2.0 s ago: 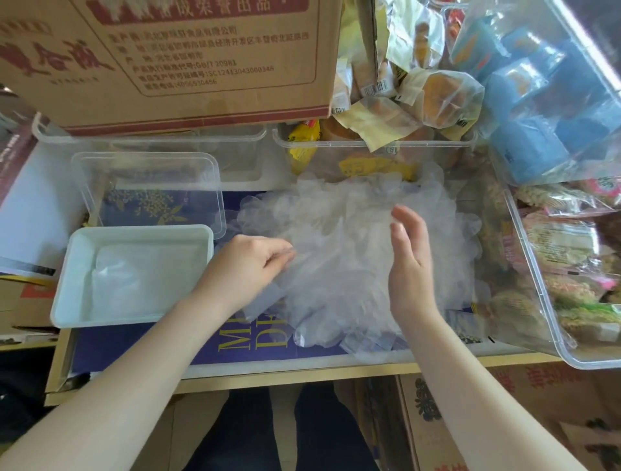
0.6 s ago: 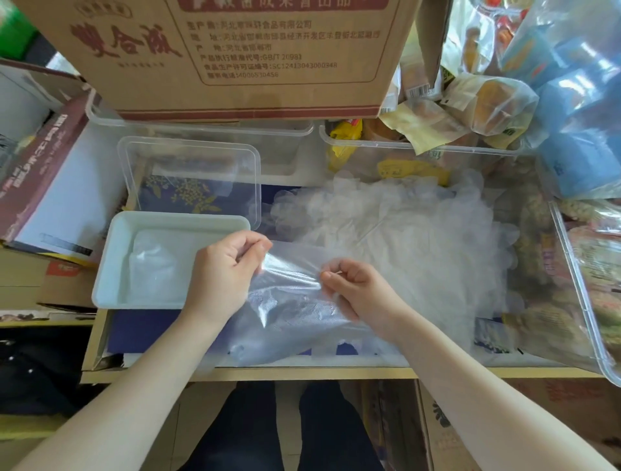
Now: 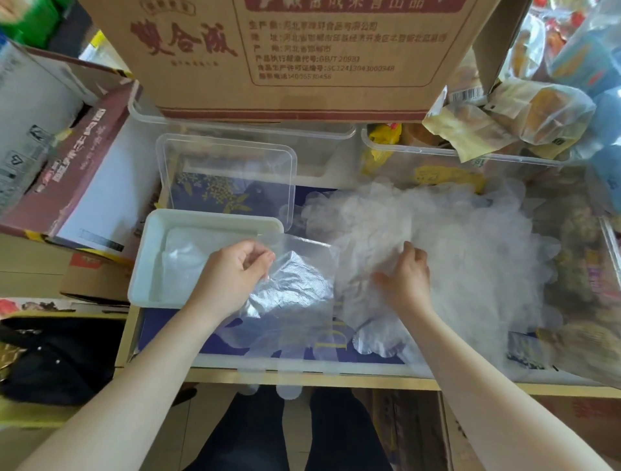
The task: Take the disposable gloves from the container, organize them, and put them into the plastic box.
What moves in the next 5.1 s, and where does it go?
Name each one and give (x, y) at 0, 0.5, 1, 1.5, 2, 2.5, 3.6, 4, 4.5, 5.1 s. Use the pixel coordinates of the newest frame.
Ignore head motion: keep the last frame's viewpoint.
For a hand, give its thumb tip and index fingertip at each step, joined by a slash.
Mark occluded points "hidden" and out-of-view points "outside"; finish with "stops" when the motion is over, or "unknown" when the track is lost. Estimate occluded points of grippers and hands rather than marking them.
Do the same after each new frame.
clear disposable glove: (286, 299) (280, 281) (278, 257) (291, 291) (308, 296) (317, 299) (302, 301) (309, 297) (316, 266) (318, 273)
clear disposable glove: (388, 267) (400, 268) (410, 346) (324, 310) (334, 301) (337, 302) (322, 304) (322, 298) (328, 268) (330, 277)
left hand: (271, 251)/(276, 260) (274, 230)/(278, 241) (295, 192)/(313, 200) (343, 235)/(356, 259) (345, 250)/(342, 246) (348, 253)/(338, 255) (354, 281)/(366, 267) (313, 252)/(302, 281) (263, 261)/(233, 256) (340, 225)/(329, 239)
right hand: (375, 273)/(402, 247) (418, 236)/(421, 249) (385, 269)/(350, 282) (339, 244)/(337, 243) (349, 239)/(363, 196) (354, 248)/(365, 242) (376, 230)/(379, 243) (389, 234)/(391, 243) (379, 231)/(376, 234) (368, 219)/(386, 227)

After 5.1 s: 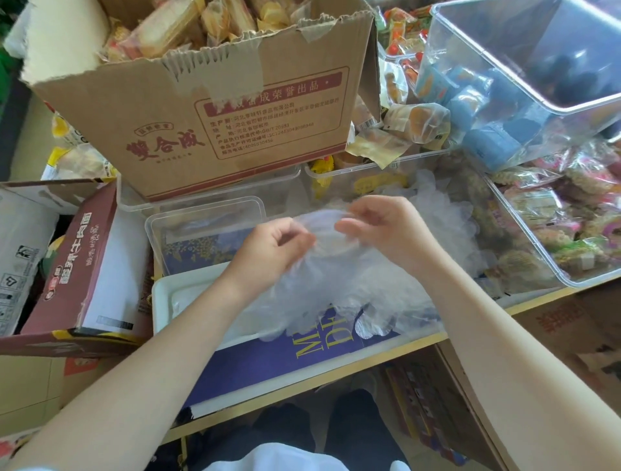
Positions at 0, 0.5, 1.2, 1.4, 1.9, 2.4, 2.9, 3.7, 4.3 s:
clear disposable glove: (310, 272) (328, 281) (313, 297) (304, 299) (322, 306) (328, 313) (305, 316) (348, 273) (345, 276)
clear disposable glove: (320, 270) (333, 281) hidden hidden hidden hidden hidden hidden hidden
clear disposable glove: hidden hidden (379, 262) (364, 266) (379, 228) (362, 274) (328, 282) (352, 240) (348, 241)
left hand: (314, 233)/(310, 245) (302, 253)/(304, 247) (265, 260)/(268, 278) (262, 262)/(260, 272) (306, 257)/(306, 271) (355, 274)/(359, 277) (315, 256)/(319, 254) (336, 233)/(345, 260) (354, 238)/(351, 248)
right hand: (331, 222)/(345, 225) (353, 261)/(353, 267) (367, 262)/(363, 243) (360, 280)/(347, 251) (372, 215)/(369, 230) (345, 261)/(355, 277) (351, 242)/(352, 245) (339, 229)/(347, 253) (337, 219)/(325, 257)

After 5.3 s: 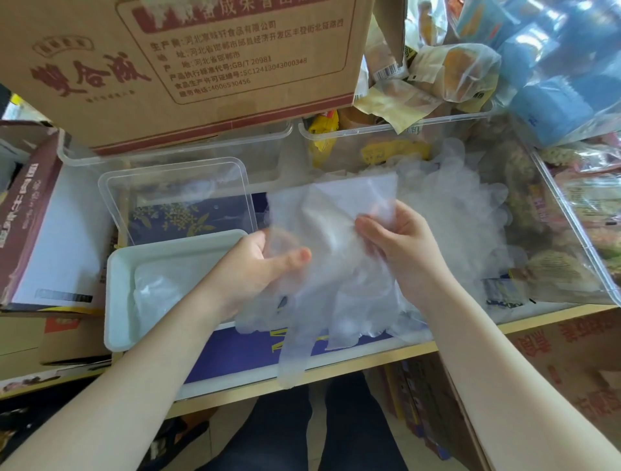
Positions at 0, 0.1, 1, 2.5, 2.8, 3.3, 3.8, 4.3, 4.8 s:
clear disposable glove: (315, 272) (331, 271) (303, 267) (273, 294) (280, 288) (278, 290) (249, 244) (297, 258) (312, 243)
clear disposable glove: (335, 257) (336, 262) (308, 265) hidden hidden hidden hidden hidden hidden
clear disposable glove: hidden hidden hidden hidden hidden (341, 248) (347, 249) (321, 263) (324, 237)
left hand: (316, 251)/(303, 251) (302, 265)/(295, 263) (262, 218)/(263, 230) (257, 235)/(262, 242) (258, 229)/(257, 245) (252, 233)/(247, 247) (201, 198)/(211, 206) (263, 165)/(269, 173) (285, 201)/(294, 214)
right hand: (357, 221)/(368, 224) (370, 212)/(381, 218) (332, 256)/(334, 260) (408, 231)/(397, 241) (405, 253)/(452, 239) (335, 240)/(329, 209) (357, 201)/(352, 210) (344, 141)/(353, 171) (375, 154)/(383, 174)

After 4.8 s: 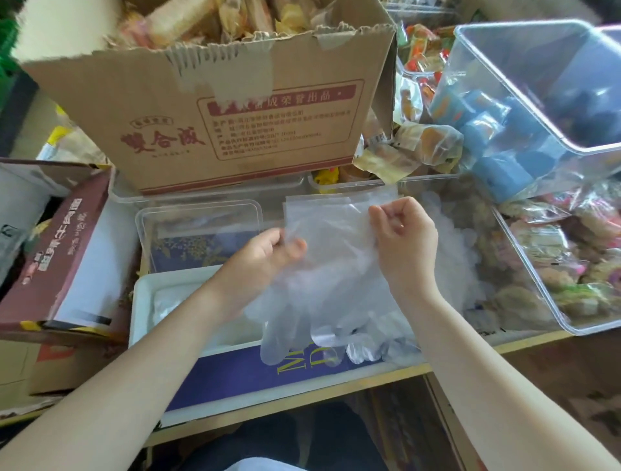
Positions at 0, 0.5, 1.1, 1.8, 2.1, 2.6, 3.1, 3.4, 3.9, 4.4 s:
clear disposable glove: (325, 272) (339, 263) (339, 260) (354, 276) (373, 280) (327, 294) (287, 309) (289, 311) (287, 288) (298, 295)
clear disposable glove: (335, 267) (344, 258) (347, 253) (361, 272) (378, 275) hidden hidden hidden hidden hidden
left hand: (308, 238)/(310, 249) (317, 268)/(311, 269) (315, 290)/(307, 295) (355, 245)/(332, 253) (367, 252)/(360, 258) (284, 251)/(280, 264) (261, 258)/(254, 273) (269, 259)/(266, 269) (266, 235)/(276, 242) (283, 239)/(279, 253)
right hand: (374, 205)/(381, 220) (393, 207)/(395, 213) (363, 246)/(367, 245) (376, 268)/(379, 255) (392, 271)/(394, 261) (371, 322)/(360, 300) (365, 295)/(357, 277) (374, 295)/(378, 279) (370, 330)/(374, 337) (396, 287)/(402, 289)

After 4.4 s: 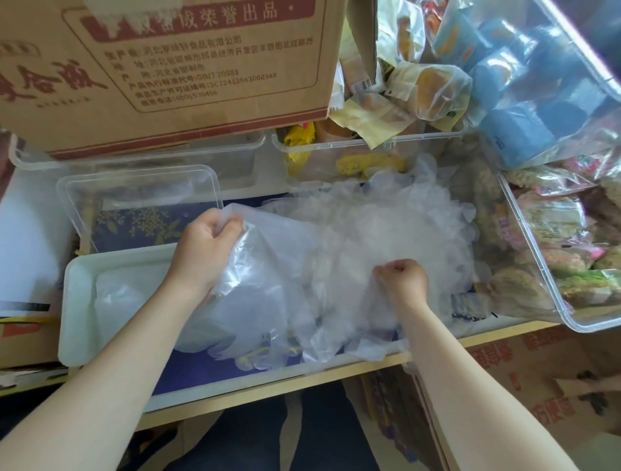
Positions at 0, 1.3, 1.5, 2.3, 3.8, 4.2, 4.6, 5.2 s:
clear disposable glove: (257, 282) (294, 229) (295, 219) (289, 198) (340, 236) (338, 239) (334, 216) (333, 222)
clear disposable glove: (364, 286) (399, 274) (419, 275) (438, 298) (385, 251) (377, 258) (377, 221) (372, 231)
left hand: (238, 216)/(235, 232) (314, 140)/(310, 172) (303, 125)/(318, 126) (266, 129)/(262, 123) (326, 235)/(333, 246) (358, 195)/(335, 212) (322, 173)/(302, 190) (310, 174)/(303, 192)
right hand: (378, 267)/(384, 270) (365, 168)/(385, 182) (374, 161)/(378, 173) (418, 160)/(388, 169) (358, 165)/(360, 124) (353, 160)/(354, 157) (403, 178)/(419, 144) (448, 183)/(455, 207)

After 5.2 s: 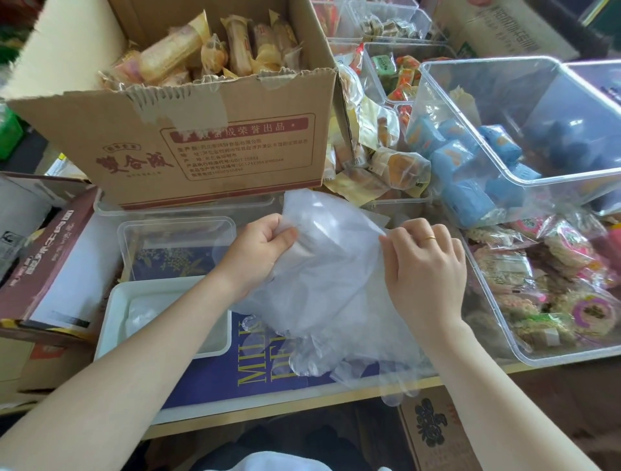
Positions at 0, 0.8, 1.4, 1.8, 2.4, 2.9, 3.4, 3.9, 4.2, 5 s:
clear disposable glove: (315, 257) (319, 263) (321, 262) (323, 259) (331, 261) (310, 261) (313, 269) (319, 294) (313, 286) (303, 282)
left hand: (301, 224)/(296, 237) (297, 217)/(317, 220) (309, 240)/(313, 243) (317, 227)/(314, 242) (286, 262)/(279, 269) (249, 243)/(279, 242) (273, 273)/(275, 257) (275, 245)/(273, 241) (282, 264)/(286, 259) (290, 265)/(289, 251)
right hand: (393, 233)/(400, 250) (359, 231)/(360, 229) (350, 261)/(347, 247) (352, 246)/(354, 218) (358, 239)/(355, 250) (338, 268)/(342, 271) (340, 277)/(337, 268) (368, 263)/(342, 274) (348, 262)/(343, 263) (333, 293)/(339, 279)

